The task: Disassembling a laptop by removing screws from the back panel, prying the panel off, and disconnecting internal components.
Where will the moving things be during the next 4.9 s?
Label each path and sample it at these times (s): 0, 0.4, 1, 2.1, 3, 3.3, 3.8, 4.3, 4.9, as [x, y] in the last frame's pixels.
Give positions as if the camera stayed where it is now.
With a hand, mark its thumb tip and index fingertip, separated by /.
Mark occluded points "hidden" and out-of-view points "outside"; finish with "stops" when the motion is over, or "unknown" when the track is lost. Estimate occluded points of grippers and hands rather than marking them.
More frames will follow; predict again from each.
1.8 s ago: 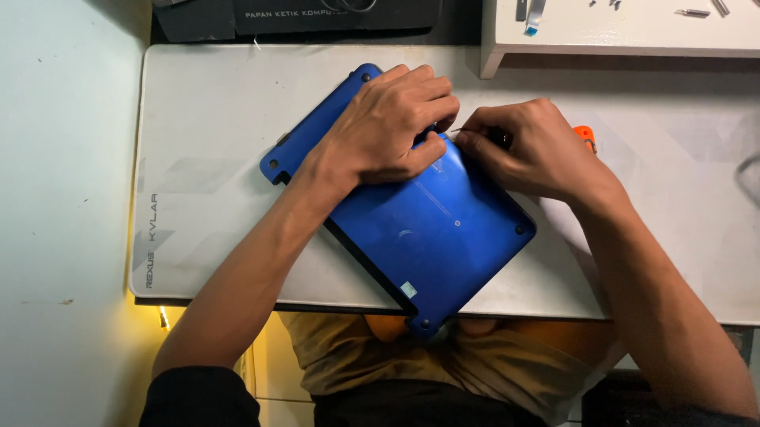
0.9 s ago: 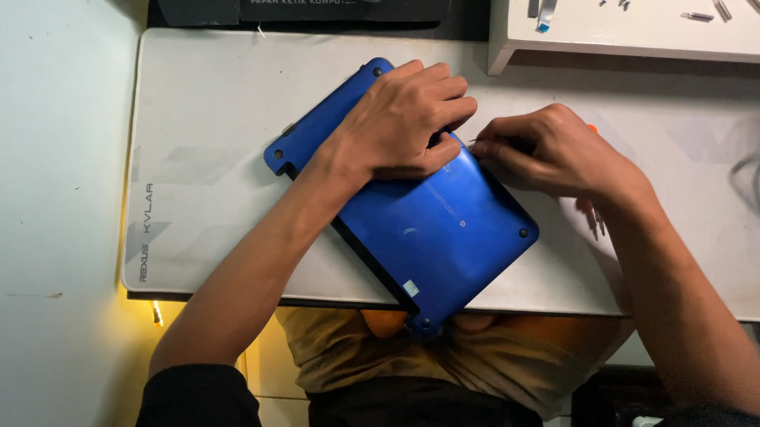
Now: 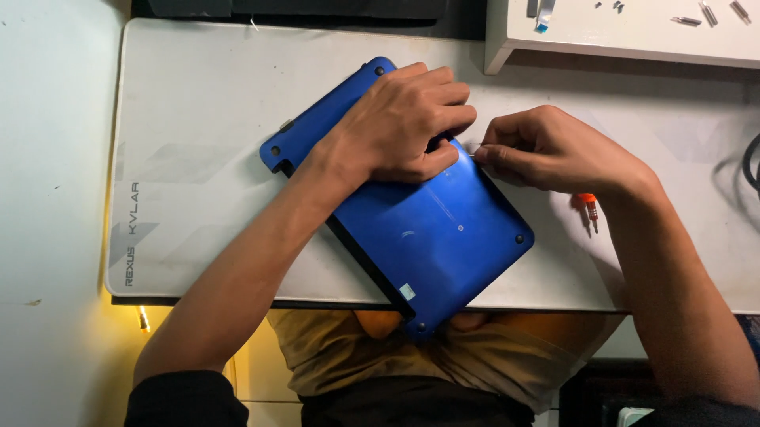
blue laptop: [398, 197] [399, 202] [401, 208] stops
black curved tweezers: [501, 149] [494, 175] [512, 173] [509, 178] [498, 177] [498, 176] [490, 182] stops
left hand: [452, 143]/[443, 135] [456, 157]/[445, 152] [461, 159]/[450, 149] [468, 164]/[452, 162] [477, 164]/[454, 158] [475, 161]/[452, 161] [468, 164]/[453, 168] [470, 164]/[458, 170] [464, 162]/[457, 170]
right hand: [476, 154]/[508, 177] [509, 164]/[488, 165] [494, 177]/[497, 190] [491, 181]/[494, 182] [495, 173]/[503, 178] [494, 170]/[520, 183] [488, 181]/[509, 190] [491, 181]/[502, 189] [486, 181]/[502, 195]

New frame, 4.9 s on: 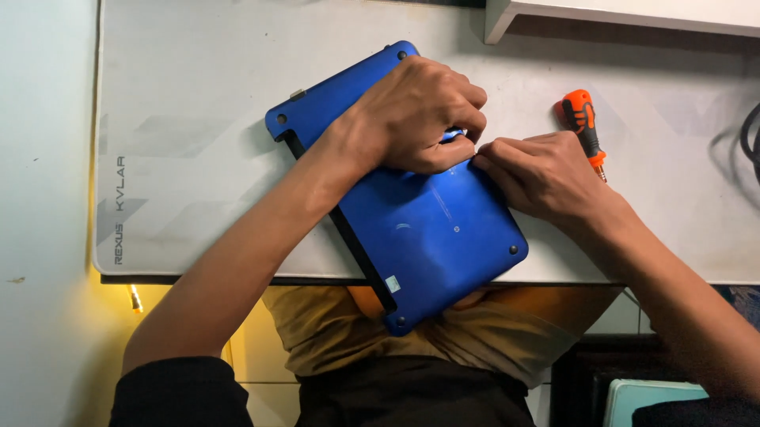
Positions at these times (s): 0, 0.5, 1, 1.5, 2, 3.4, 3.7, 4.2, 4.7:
black curved tweezers: [483, 155] [489, 161] [495, 165] [500, 170] [515, 184] [561, 217] [530, 223] [555, 224] [541, 226]
left hand: [462, 136]/[454, 145] [464, 139]/[446, 144] [464, 140]/[447, 143] [462, 141]/[459, 150] [462, 158]/[447, 149] [480, 168]/[473, 154] [484, 168]/[478, 158] [490, 165]/[482, 153] [491, 167]/[483, 153]
right hand: [483, 156]/[500, 170] [492, 149]/[507, 163] [501, 145]/[515, 167] [489, 166]/[516, 182] [493, 167]/[517, 184] [509, 211]/[523, 201] [498, 214]/[517, 200] [519, 203]/[521, 212] [508, 204]/[507, 198]

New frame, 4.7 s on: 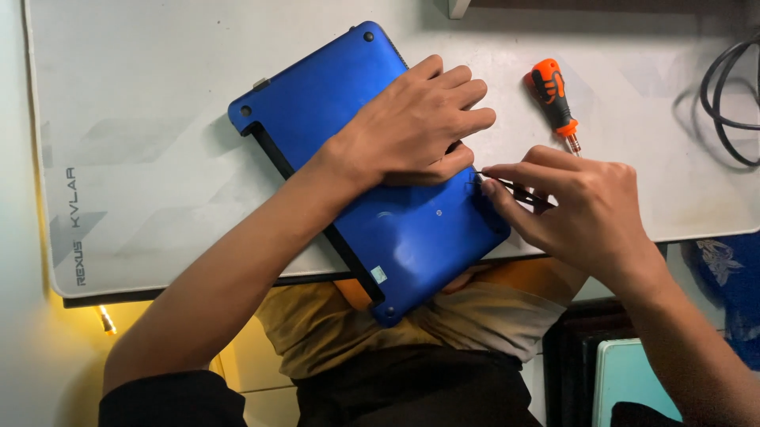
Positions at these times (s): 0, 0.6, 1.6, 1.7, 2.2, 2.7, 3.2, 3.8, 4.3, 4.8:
blue laptop: [373, 172] [374, 172] [341, 154] [333, 150] [325, 145] [330, 147] [377, 137] [407, 169] stops
black curved tweezers: [525, 193] [530, 165] [508, 152] stops
left hand: [468, 144]/[459, 130] [468, 143]/[458, 130] [433, 87]/[396, 102] [421, 70]/[383, 91] [422, 31]/[371, 62] [415, 39]/[385, 68] [260, 72]/[292, 49] [315, 179]/[287, 119] [315, 176]/[277, 112] [322, 174]/[262, 102]
right hand: [488, 179]/[487, 173] [509, 154]/[508, 151] [387, 146]/[433, 124] [372, 129]/[418, 118] [375, 96]/[407, 107] [367, 125]/[416, 103] [417, 128]/[425, 60] [337, 70]/[381, 86] [347, 56]/[395, 85] [352, 61]/[386, 89]

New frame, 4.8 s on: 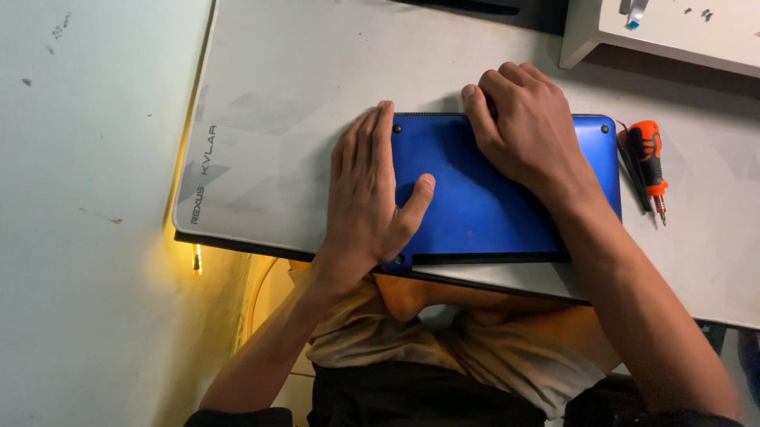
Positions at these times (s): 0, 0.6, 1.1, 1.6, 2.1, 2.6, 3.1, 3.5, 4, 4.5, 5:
left hand: [427, 175]/[391, 104] [429, 176]/[398, 107] [432, 176]/[398, 106] [496, 146]/[471, 97] [496, 154]/[466, 94] [496, 154]/[462, 102] [493, 154]/[456, 125] [493, 155]/[459, 120] [490, 156]/[460, 125] [492, 154]/[459, 121] [490, 152]/[468, 117]
right hand: [470, 85]/[491, 116] [462, 86]/[497, 111] [467, 83]/[502, 105] [468, 73]/[492, 113] [467, 69]/[494, 115] [466, 70]/[497, 117] [453, 66]/[502, 116] [460, 64]/[506, 113] [499, 45]/[497, 120] [517, 65]/[513, 119] [489, 85]/[525, 123]

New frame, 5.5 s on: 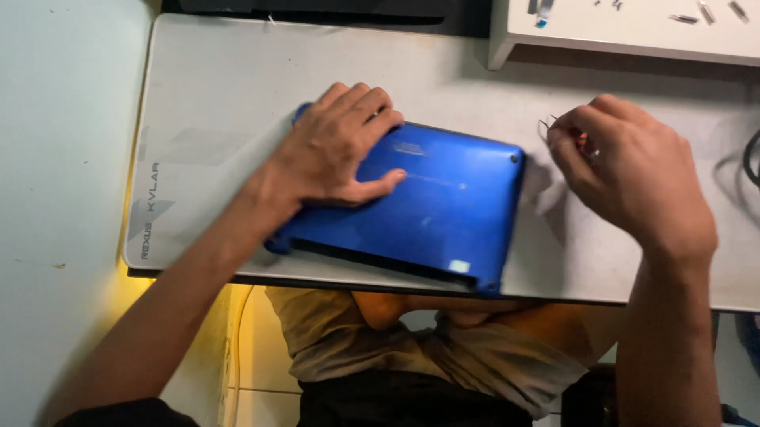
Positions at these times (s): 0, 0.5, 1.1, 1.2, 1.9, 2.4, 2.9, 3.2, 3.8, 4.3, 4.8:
blue laptop: [399, 198] [355, 169] [368, 182] [357, 195] [378, 192] [377, 193] [383, 192] [382, 193] [383, 202] [393, 201] [367, 170]
black curved tweezers: [553, 136] [553, 136] [553, 136] [553, 136] [553, 136] [553, 136] [553, 136] [553, 136] [553, 136] [560, 148] [556, 152]
left hand: [405, 175]/[394, 121] [336, 135]/[275, 84] [302, 108]/[316, 76] [317, 94]/[320, 53] [391, 64]/[379, 33] [392, 62]/[377, 33] [395, 63]/[382, 30] [393, 63]/[380, 33] [376, 77]/[370, 45] [444, 278]/[385, 161] [365, 264]/[383, 140]
right hand: [550, 135]/[561, 143] [516, 171]/[524, 167] [428, 264]/[426, 219] [409, 299]/[407, 256] [255, 209]/[289, 204] [260, 201]/[297, 204] [260, 207]/[302, 203] [263, 208]/[303, 202] [267, 219]/[304, 206] [539, 134]/[556, 131] [552, 145]/[558, 125]

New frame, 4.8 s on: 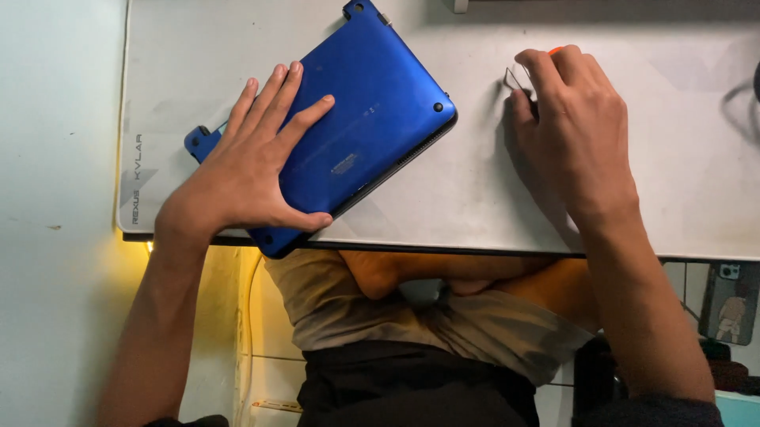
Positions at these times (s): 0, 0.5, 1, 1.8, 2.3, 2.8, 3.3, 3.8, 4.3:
blue laptop: [323, 130] [347, 158] [375, 167] [377, 172] [377, 172] [377, 172] [376, 185] stops
black curved tweezers: [528, 101] [520, 105] [510, 67] [498, 71] [500, 68] [497, 66] [488, 71] [485, 72] [484, 83]
left hand: [331, 226]/[335, 98] [399, 225]/[334, 117] [405, 130]/[377, 97] [421, 27]/[412, 50] [423, 28]/[414, 49] [426, 46]/[434, 48] [431, 43]/[426, 51] [441, 39]/[430, 55] [442, 39]/[428, 57]
right hand: [523, 94]/[526, 71] [510, 99]/[509, 96] [478, 52]/[479, 67] [466, 62]/[468, 67] [472, 59]/[469, 42] [465, 52]/[459, 49] [461, 66]/[455, 45] [456, 63]/[459, 50] [457, 79]/[457, 54]

